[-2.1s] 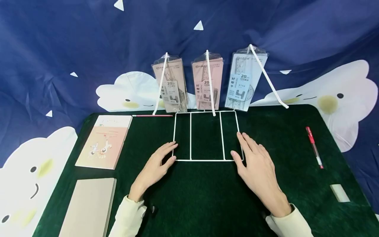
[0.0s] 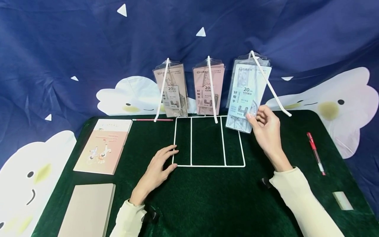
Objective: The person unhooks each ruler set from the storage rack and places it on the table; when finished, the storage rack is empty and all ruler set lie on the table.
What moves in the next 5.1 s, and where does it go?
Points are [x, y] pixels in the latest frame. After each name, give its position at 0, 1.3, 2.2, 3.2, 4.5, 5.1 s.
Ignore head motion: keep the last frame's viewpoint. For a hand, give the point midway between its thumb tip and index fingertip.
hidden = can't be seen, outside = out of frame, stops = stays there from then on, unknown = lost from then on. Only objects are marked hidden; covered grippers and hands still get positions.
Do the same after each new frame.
blue ruler set in plastic pouch: [248, 97] [258, 123] [267, 149] [292, 160] [289, 138] [291, 146]
right hand: [254, 112] [263, 138] [271, 162] [293, 175] [299, 149] [304, 150]

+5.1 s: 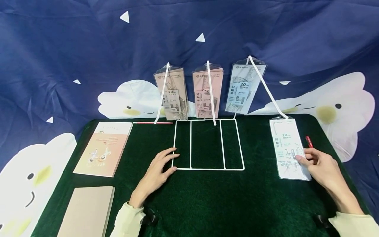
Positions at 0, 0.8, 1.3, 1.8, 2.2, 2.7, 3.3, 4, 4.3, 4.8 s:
blue ruler set in plastic pouch: [245, 88] [245, 88] [245, 88] [245, 88] [245, 89] [244, 89] [244, 93] [246, 103] [248, 108] [254, 118]
right hand: [302, 153] [304, 153] [286, 128] [260, 107] [252, 104] [249, 103] [250, 108] [252, 117] [255, 122] [260, 131]

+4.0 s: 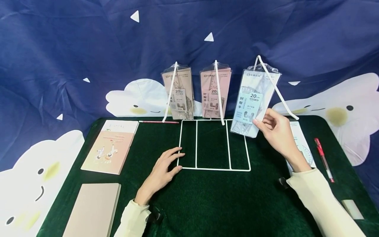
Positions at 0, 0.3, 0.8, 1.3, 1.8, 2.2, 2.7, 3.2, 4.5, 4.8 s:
blue ruler set in plastic pouch: [255, 103] [257, 108] [263, 119] [268, 128] [274, 139] [278, 146] [283, 153] [287, 157] [281, 144] [272, 145]
right hand: [259, 118] [262, 123] [268, 132] [273, 143] [281, 156] [286, 163] [291, 170] [294, 175] [291, 157] [286, 155]

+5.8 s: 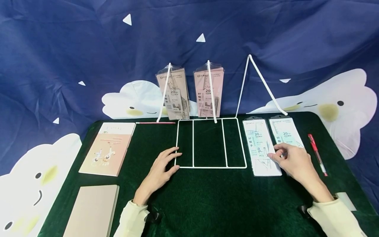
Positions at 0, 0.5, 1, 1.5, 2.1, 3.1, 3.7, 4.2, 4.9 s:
blue ruler set in plastic pouch: [261, 147] [260, 147] [257, 134] stops
pink ruler set in plastic pouch: [208, 93] [208, 93] [208, 93] [208, 93] [208, 94] [209, 106] [211, 115] [212, 123] [216, 136]
right hand: [275, 151] [276, 148] [251, 126] [230, 108] [221, 103] [222, 114] [224, 122] [228, 129] [232, 141]

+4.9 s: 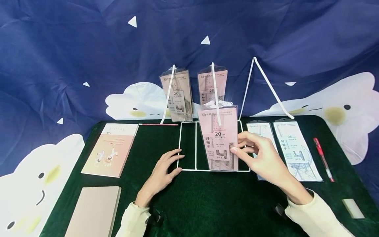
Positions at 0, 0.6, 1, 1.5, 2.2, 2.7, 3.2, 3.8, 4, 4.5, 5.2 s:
pink ruler set in plastic pouch: [220, 138] [222, 150] [224, 157] [213, 171] [202, 192] [204, 198] stops
right hand: [236, 144] [240, 156] [243, 164] [231, 172] [213, 186] [210, 188] [211, 189] [213, 151] [217, 132] [226, 104] [220, 104]

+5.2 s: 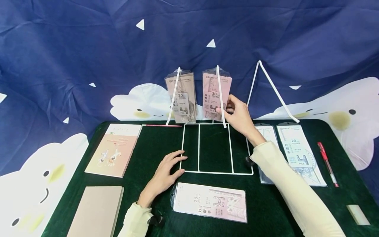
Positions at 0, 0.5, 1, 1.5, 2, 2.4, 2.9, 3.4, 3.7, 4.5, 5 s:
pink ruler set in plastic pouch: [217, 97] [217, 103] [217, 112] [218, 120] [219, 128] [222, 136] [224, 149] [226, 156] [228, 158] [246, 173] [265, 190]
right hand: [223, 106] [224, 111] [225, 120] [227, 127] [229, 133] [231, 141] [234, 154] [236, 161] [240, 162] [264, 176] [281, 191]

